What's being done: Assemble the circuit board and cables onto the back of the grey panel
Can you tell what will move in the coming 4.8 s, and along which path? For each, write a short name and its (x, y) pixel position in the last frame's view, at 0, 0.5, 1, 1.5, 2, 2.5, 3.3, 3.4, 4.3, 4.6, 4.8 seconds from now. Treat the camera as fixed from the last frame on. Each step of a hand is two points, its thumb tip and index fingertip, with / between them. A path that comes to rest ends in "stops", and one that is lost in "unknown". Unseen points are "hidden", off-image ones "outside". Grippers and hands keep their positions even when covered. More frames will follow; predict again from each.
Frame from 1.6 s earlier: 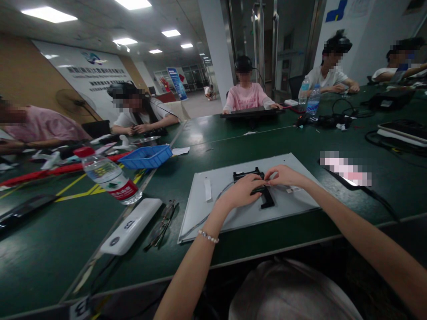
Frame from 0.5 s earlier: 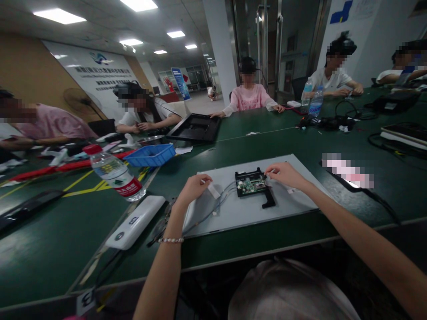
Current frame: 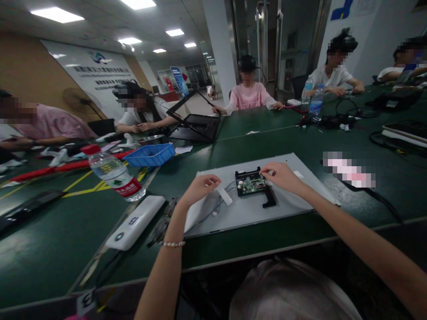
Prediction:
long white tape strip: (224, 195) (225, 198) (224, 197) (223, 196) (225, 198) (223, 196) (222, 195) (223, 197) (213, 188) stops
left hand: (220, 183)/(221, 184) (222, 190)/(224, 188) (221, 195)/(222, 194) (221, 198)/(221, 193) (220, 192)/(219, 192) (223, 195)/(219, 193) (218, 185)/(219, 183) (220, 189)/(221, 186) (206, 181)/(211, 179) stops
right hand: (264, 174)/(260, 175) (238, 202)/(230, 196) (231, 224)/(229, 211) (229, 220)/(230, 211) (231, 224)/(234, 216) (231, 219)/(232, 213) (232, 219)/(233, 214) (233, 219)/(232, 214) (253, 191)/(247, 176) (255, 194)/(247, 180) (254, 194)/(247, 180)

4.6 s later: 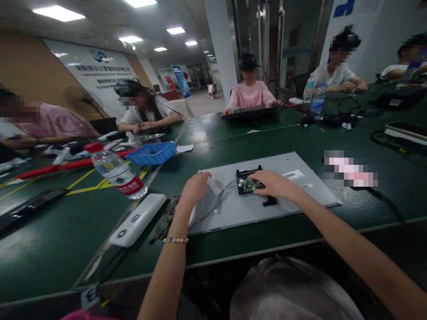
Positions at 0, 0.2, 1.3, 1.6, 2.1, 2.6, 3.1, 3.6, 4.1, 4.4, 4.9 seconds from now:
small white tape piece: hidden hidden (269, 180) (270, 177) (278, 177) stops
left hand: (206, 180)/(212, 177) (206, 180)/(212, 177) (211, 180)/(215, 173) (211, 180)/(214, 173) (212, 179)/(215, 170) (213, 181)/(216, 172) (213, 181)/(216, 172) (236, 182)/(231, 162) (250, 193)/(243, 166) stops
right hand: (255, 192)/(248, 178) (255, 192)/(247, 178) (271, 182)/(269, 179) (273, 182)/(268, 175) (277, 169)/(274, 167) (243, 170)/(242, 170) (265, 162)/(262, 164) (269, 169)/(266, 168) (267, 166)/(266, 168) (259, 164)/(258, 165) (245, 170)/(245, 173)

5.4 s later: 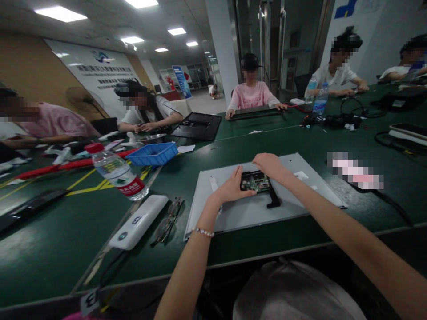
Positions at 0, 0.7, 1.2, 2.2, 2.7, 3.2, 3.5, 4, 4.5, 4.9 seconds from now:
small white tape piece: (282, 179) (282, 179) (282, 179) hidden hidden (282, 178) (282, 180) (281, 180) (273, 181) (272, 181)
left hand: (254, 194)/(243, 166) (251, 193)/(240, 166) (251, 195)/(242, 167) (252, 197)/(244, 167) (252, 194)/(244, 168) (253, 195)/(244, 168) (253, 195)/(243, 168) (253, 195)/(244, 166) (262, 190)/(263, 167) (268, 192)/(276, 183)
right hand: (256, 163)/(255, 165) (272, 170)/(270, 168) (267, 163)/(265, 164) (249, 171)/(246, 173) (250, 168)/(247, 169) (283, 178)/(281, 174) (285, 180)/(282, 179) (283, 179)/(281, 179) (275, 181)/(271, 179) (274, 182)/(268, 175)

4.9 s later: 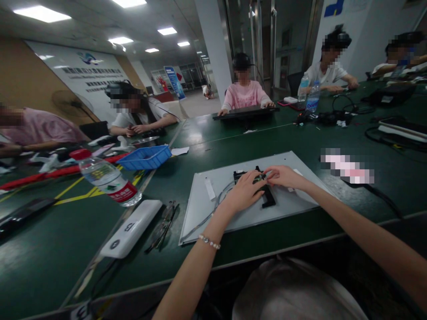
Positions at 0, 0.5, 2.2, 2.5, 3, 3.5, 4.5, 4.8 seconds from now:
small white tape piece: (267, 180) (268, 182) hidden hidden (277, 177) stops
left hand: (263, 192)/(270, 183) (263, 192)/(269, 184) (236, 179)/(237, 174) (236, 179)/(236, 174) (237, 178)/(235, 171) (247, 198)/(237, 168) stops
right hand: (269, 182)/(263, 175) (270, 183)/(264, 177) (241, 173)/(240, 173) (248, 166)/(246, 168) (270, 169)/(269, 168) (269, 165)/(268, 166) (242, 174)/(239, 175) (265, 169)/(262, 167)

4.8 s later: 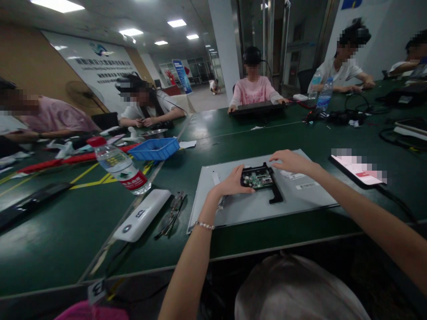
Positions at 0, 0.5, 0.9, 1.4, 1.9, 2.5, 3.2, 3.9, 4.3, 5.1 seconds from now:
small white tape piece: (285, 173) (284, 173) (275, 174) (276, 178) (279, 175) stops
left hand: (254, 193)/(245, 164) (254, 192)/(246, 163) (258, 189)/(251, 160) (269, 186)/(276, 178) (268, 183)/(272, 172) (248, 167)/(249, 167) (245, 161)/(247, 162) (251, 188)/(246, 162) stops
right hand: (273, 164)/(269, 162) (286, 175)/(284, 175) (279, 174)/(275, 174) (276, 177)/(274, 177) (282, 174)/(279, 174) (286, 169)/(283, 171) (285, 168)/(282, 170) (283, 174)/(279, 173) (258, 163)/(255, 161) (249, 162)/(248, 164)

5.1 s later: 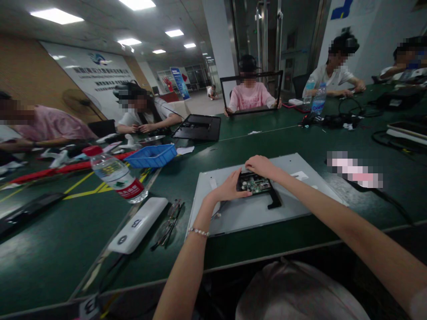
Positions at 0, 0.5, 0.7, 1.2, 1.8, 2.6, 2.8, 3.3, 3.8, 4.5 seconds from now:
left hand: (251, 195)/(244, 167) (250, 195)/(244, 169) (251, 194)/(244, 169) (251, 194)/(245, 169) (251, 194)/(246, 169) (252, 194)/(245, 168) (251, 195)/(243, 168) (251, 176)/(251, 171) (246, 169)/(249, 169) (245, 168)/(248, 164)
right hand: (248, 167)/(247, 169) (249, 173)/(248, 175) (248, 172)/(249, 175) (247, 173)/(246, 174) (246, 172)/(243, 171) (250, 169)/(244, 168) (262, 168)/(258, 167) (279, 180)/(275, 176) (279, 180)/(275, 177) (281, 175)/(277, 176)

